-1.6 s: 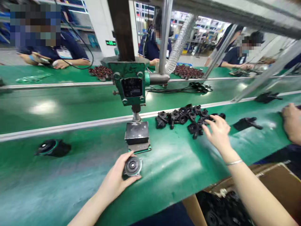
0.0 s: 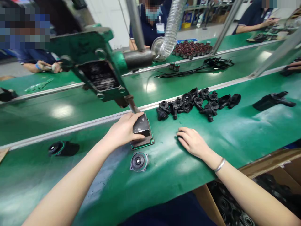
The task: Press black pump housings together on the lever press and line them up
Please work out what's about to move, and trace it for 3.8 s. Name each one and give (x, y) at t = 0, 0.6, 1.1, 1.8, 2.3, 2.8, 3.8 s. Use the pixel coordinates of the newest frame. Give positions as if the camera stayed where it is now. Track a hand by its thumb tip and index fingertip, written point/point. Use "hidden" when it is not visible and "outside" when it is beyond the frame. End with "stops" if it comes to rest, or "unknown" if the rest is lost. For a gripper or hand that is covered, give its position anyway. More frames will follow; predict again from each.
black cylindrical pump body: (139, 161) (139, 161) (137, 164) (135, 168) (135, 168) (136, 168) (126, 176)
black pump cover with spout: (179, 136) (186, 140) (143, 161) (136, 164) (136, 164) (137, 164) (135, 168)
left hand: (143, 135)/(143, 114) (141, 138)/(139, 113) (147, 175)/(135, 148) (144, 174)/(137, 154) (145, 175)/(137, 154) (145, 175)/(137, 154) (135, 174)/(130, 159)
right hand: (181, 140)/(178, 134) (185, 143)/(188, 135) (146, 163)/(145, 154) (139, 169)/(133, 161) (139, 169)/(134, 160) (139, 169)/(134, 160) (139, 175)/(138, 145)

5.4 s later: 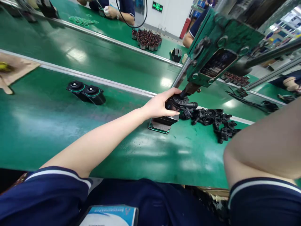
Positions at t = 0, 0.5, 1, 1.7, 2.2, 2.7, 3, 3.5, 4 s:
black cylindrical pump body: (171, 105) (172, 107) (156, 153) (273, 157) hidden hidden hidden hidden hidden
black pump cover with spout: (181, 102) (180, 103) (165, 150) (282, 157) hidden hidden hidden hidden hidden
black cylindrical pump body: (95, 95) (95, 95) (95, 95) hidden hidden (124, 130) (155, 146) (157, 146) (152, 146)
black pump cover with spout: hidden hidden hidden hidden hidden hidden (178, 146) (180, 138) (161, 145)
left hand: (178, 115)/(181, 94) (176, 118)/(181, 96) (160, 158)/(165, 145) (175, 161)/(182, 149) (116, 117)/(117, 91) (128, 137)/(133, 117) (158, 157)/(161, 132) (158, 158)/(159, 134) (159, 156)/(159, 136)

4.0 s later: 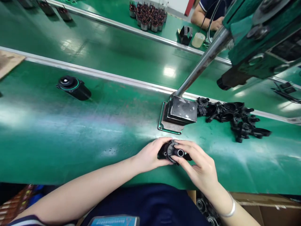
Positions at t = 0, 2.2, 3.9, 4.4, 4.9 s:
black cylindrical pump body: (166, 152) (187, 103) (190, 98) (181, 104) (171, 141)
black pump cover with spout: (177, 152) (184, 96) (200, 91) (183, 97) (177, 136)
left hand: (173, 163)/(173, 140) (203, 114)/(202, 89) (199, 117)/(208, 90) (200, 121)/(201, 96) (184, 160)/(190, 139)

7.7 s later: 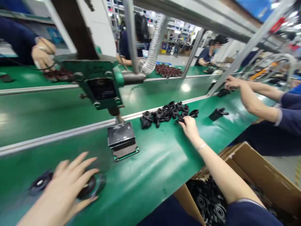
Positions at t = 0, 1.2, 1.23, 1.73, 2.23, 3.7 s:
black cylindrical pump body: (90, 186) (123, 180) (123, 181) (121, 182) (122, 182) (113, 131)
black pump cover with spout: (182, 120) (129, 174) (129, 174) (129, 175) (129, 174) (124, 120)
left hand: (98, 187)/(103, 173) (137, 185)/(127, 164) (137, 185)/(127, 164) (137, 185)/(127, 165) (137, 185)/(126, 165) (128, 134)/(119, 116)
right hand: (179, 122)/(182, 122) (129, 182)/(127, 171) stops

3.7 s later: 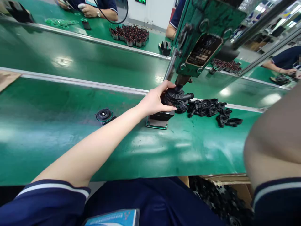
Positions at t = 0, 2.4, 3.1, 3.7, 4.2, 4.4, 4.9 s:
black cylindrical pump body: (168, 100) (196, 90) (194, 107) (167, 152) (230, 142) (264, 144) (266, 143)
black pump cover with spout: (178, 95) (171, 96) (172, 98) (172, 143) (241, 140) (278, 144) hidden
black cylindrical pump body: (105, 117) (105, 117) (105, 117) (105, 117) (105, 117) (111, 120) (155, 140)
left hand: (175, 110)/(175, 90) (169, 109)/(169, 91) (169, 116)/(169, 96) (169, 151)/(164, 130) (116, 128)/(116, 109) (111, 126)/(116, 111) (157, 148)/(157, 127)

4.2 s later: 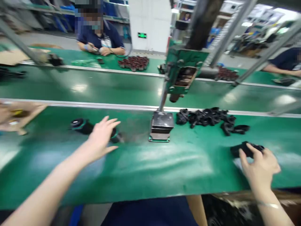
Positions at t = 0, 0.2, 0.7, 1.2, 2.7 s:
black cylindrical pump body: (240, 151) (281, 151) (280, 150) (279, 149) hidden
black pump cover with spout: (252, 149) (298, 151) hidden hidden hidden
black cylindrical pump body: (114, 135) (120, 135) (159, 153) (163, 154) (155, 153)
black pump cover with spout: hidden hidden (226, 125) (204, 149) (166, 153)
left hand: (122, 143)/(122, 125) (118, 141)/(122, 127) (161, 161)/(159, 139) (167, 166)/(160, 143) (167, 165)/(162, 145)
right hand: (239, 151)/(247, 144) (278, 149)/(289, 143) (221, 122)/(224, 123) (203, 151)/(205, 147) (165, 158)/(164, 149)

